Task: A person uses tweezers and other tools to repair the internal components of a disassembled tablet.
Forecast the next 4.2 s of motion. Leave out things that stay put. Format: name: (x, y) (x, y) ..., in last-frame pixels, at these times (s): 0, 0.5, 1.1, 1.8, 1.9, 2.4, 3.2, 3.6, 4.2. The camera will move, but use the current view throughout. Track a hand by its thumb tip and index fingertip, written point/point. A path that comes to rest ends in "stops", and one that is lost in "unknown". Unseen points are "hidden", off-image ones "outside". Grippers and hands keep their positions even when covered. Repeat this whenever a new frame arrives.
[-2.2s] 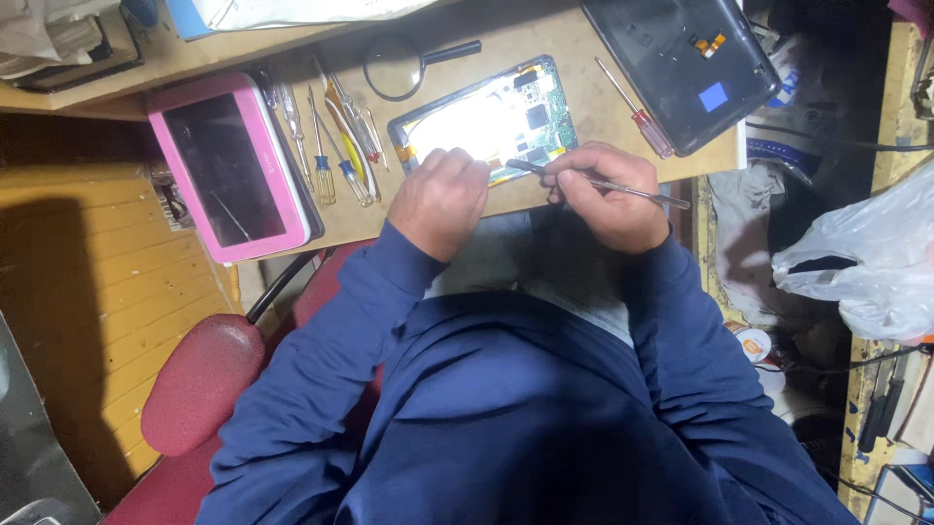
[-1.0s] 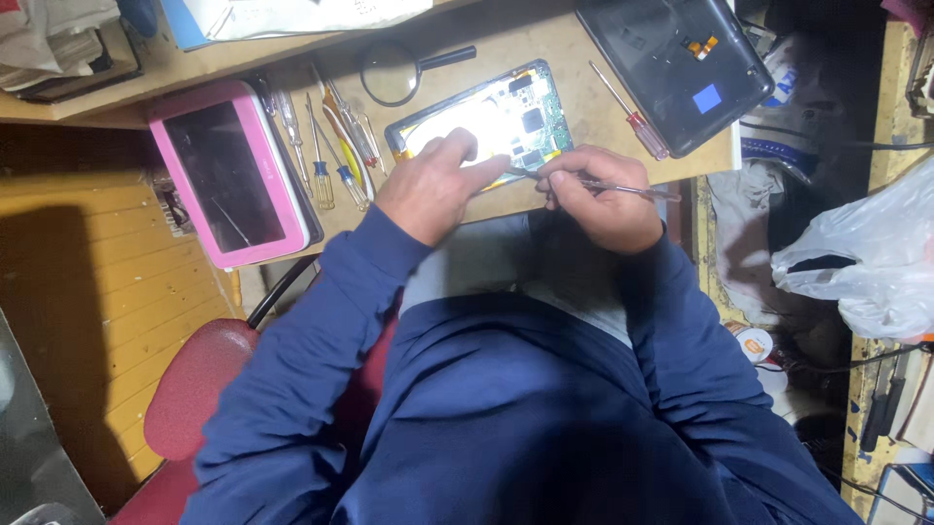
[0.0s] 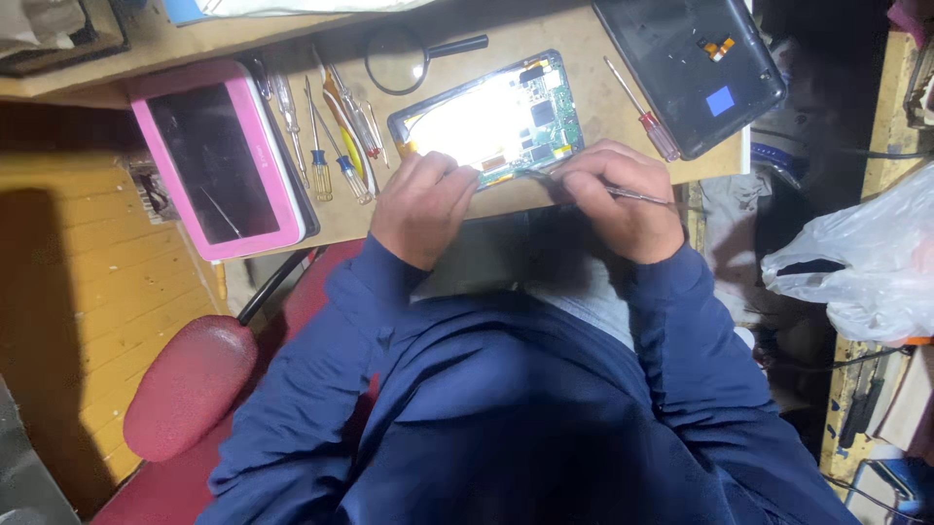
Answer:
long thin metal pry tool: (601, 188) (528, 186) (549, 199) (403, 254) (383, 248) (333, 226) (366, 226) (436, 221) hidden
metal tweezers: (349, 109) (349, 109) (349, 109) (349, 109) (349, 109) (366, 133) (399, 232) (469, 215) (514, 162)
left hand: (473, 178)/(469, 182) (477, 188)/(474, 176) (478, 213)/(479, 187) (369, 240)/(396, 240) (318, 225)/(361, 239) (343, 218)/(352, 207) (389, 218)/(394, 221) (471, 212)/(470, 213) (470, 202)/(418, 131)
right hand: (564, 171)/(555, 178) (507, 159)/(507, 152) (529, 183)/(536, 183) (436, 266)/(430, 255) (426, 242)/(423, 234) (390, 161)/(396, 156) (413, 252)/(420, 240) (481, 225)/(474, 214) (520, 169)/(517, 151)

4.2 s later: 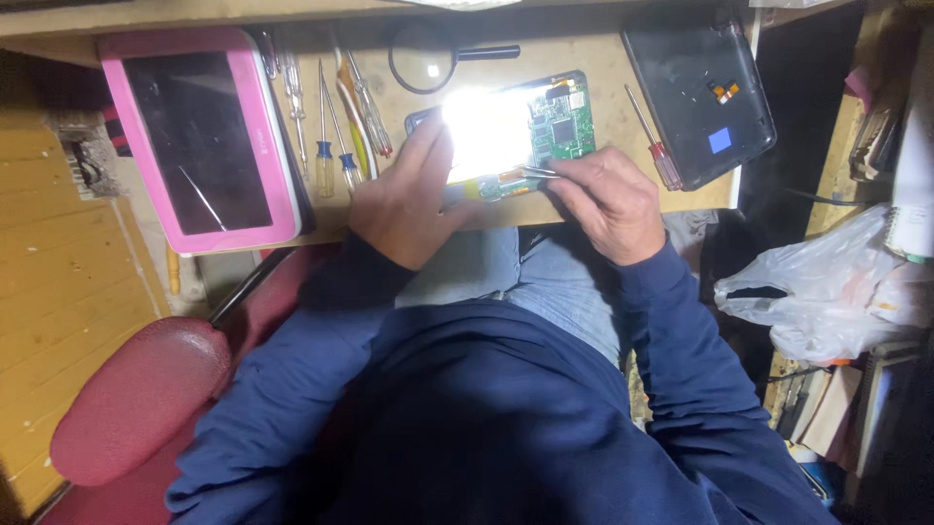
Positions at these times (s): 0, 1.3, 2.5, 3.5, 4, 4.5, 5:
metal tweezers: (546, 174) (542, 176) (536, 177) (536, 180) (536, 179) (555, 165) (574, 155)
left hand: (491, 208)/(453, 130) (474, 186)/(463, 136) (478, 202)/(460, 134) (477, 208)/(462, 133) (477, 205)/(462, 132) (487, 192)/(474, 147) (509, 174)/(502, 172)
right hand: (548, 180)/(548, 162) (548, 183)/(545, 163) (547, 186)/(541, 170) (542, 187)/(535, 174) (541, 184)/(537, 172) (565, 179)/(553, 164) (584, 168)/(575, 156)

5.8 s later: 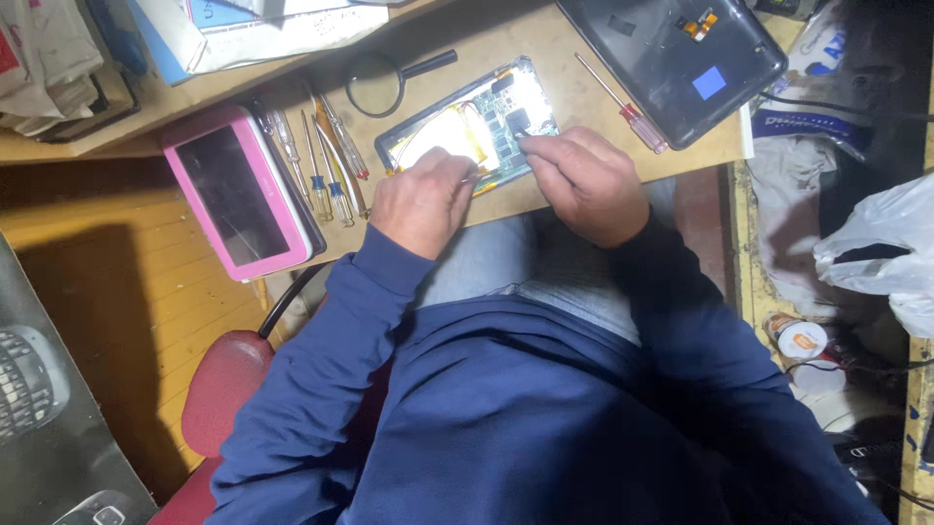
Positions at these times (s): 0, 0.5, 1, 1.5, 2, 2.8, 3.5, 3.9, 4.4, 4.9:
silver battery with yellow edges: (444, 139) (444, 139) (444, 139) (444, 139) (441, 134) (390, 90) (393, 99) stops
long thin metal pry tool: (455, 182) (460, 177) (447, 168) (433, 158) (419, 148) hidden hidden hidden (430, 199) (431, 199)
metal tweezers: (525, 139) (529, 138) (530, 136) (530, 131) (530, 126) (531, 129) (527, 131) (553, 119) (564, 120) (563, 121)
left hand: (468, 177)/(468, 178) (472, 180)/(470, 177) (478, 169)/(460, 146) (466, 160)/(459, 154) (443, 177)/(412, 120) (349, 100)/(361, 100) (359, 126)/(368, 100) (455, 198)/(451, 179) stops
right hand: (533, 150)/(518, 143) (534, 152)/(521, 143) (536, 151)/(522, 144) (537, 145)/(523, 143) (532, 144)/(522, 133) (531, 145)/(519, 136) (533, 150)/(523, 137) (552, 128)/(545, 112) (557, 120)/(549, 104) (556, 122)/(547, 104)

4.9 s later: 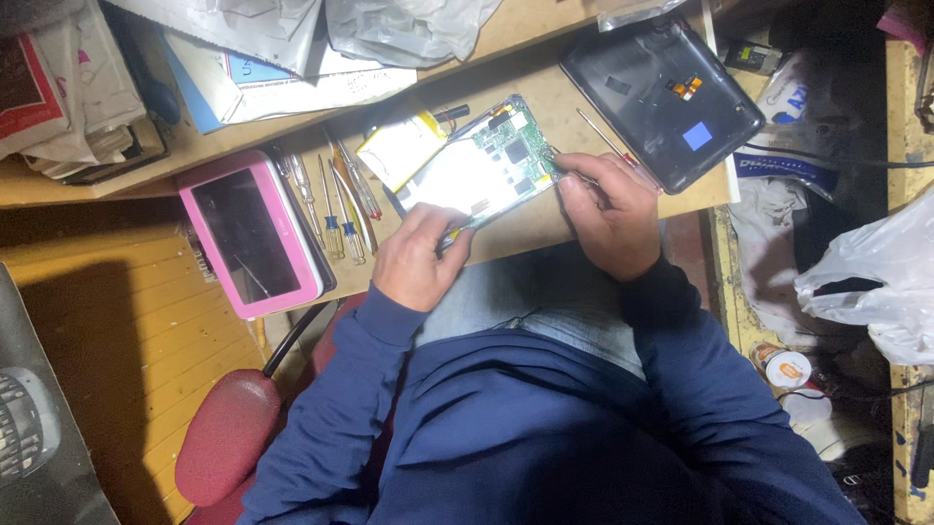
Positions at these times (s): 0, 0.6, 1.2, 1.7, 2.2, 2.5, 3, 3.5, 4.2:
long thin metal pry tool: (445, 239) (447, 240) hidden hidden hidden hidden hidden hidden (464, 210)
metal tweezers: (572, 171) (570, 174) (542, 187) (519, 199) stops
left hand: (469, 232)/(465, 221) (469, 233)/(464, 221) (469, 234)/(462, 222) (470, 231)/(463, 221) (469, 229)/(462, 221) (471, 228)/(461, 219) (474, 229)/(470, 219) (483, 219)/(472, 219) (482, 213)/(477, 207)
right hand: (567, 172)/(557, 155) (563, 174)/(553, 159) (546, 194)/(534, 175) (523, 201)/(515, 191) stops

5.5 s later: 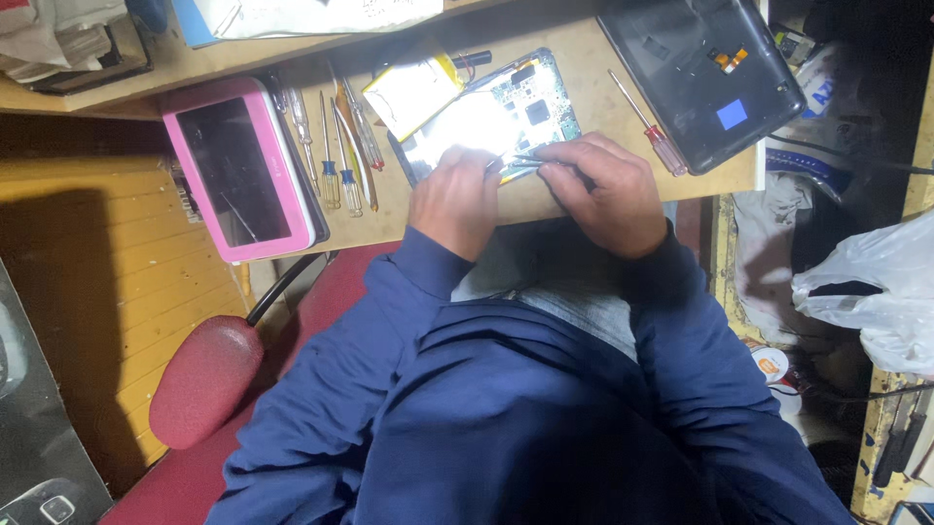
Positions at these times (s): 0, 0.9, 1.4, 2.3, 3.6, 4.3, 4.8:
left hand: (500, 171)/(491, 169) (498, 168)/(494, 161) (499, 181)/(490, 171) (497, 178)/(483, 179) (496, 189)/(479, 185) (497, 177)/(489, 168) (489, 173)/(482, 172)

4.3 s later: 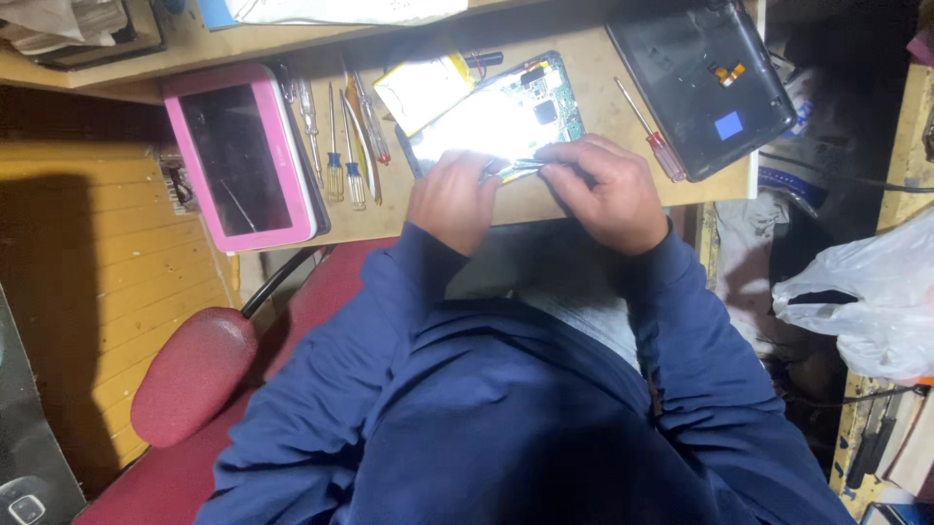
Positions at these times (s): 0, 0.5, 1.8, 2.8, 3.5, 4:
long thin metal pry tool: hidden hidden (487, 167) (475, 153) stops
left hand: (503, 175)/(494, 167) (496, 171)/(487, 170) (502, 182)/(493, 175) (496, 157)/(491, 155) (490, 154)/(480, 158) (487, 155)/(479, 157)

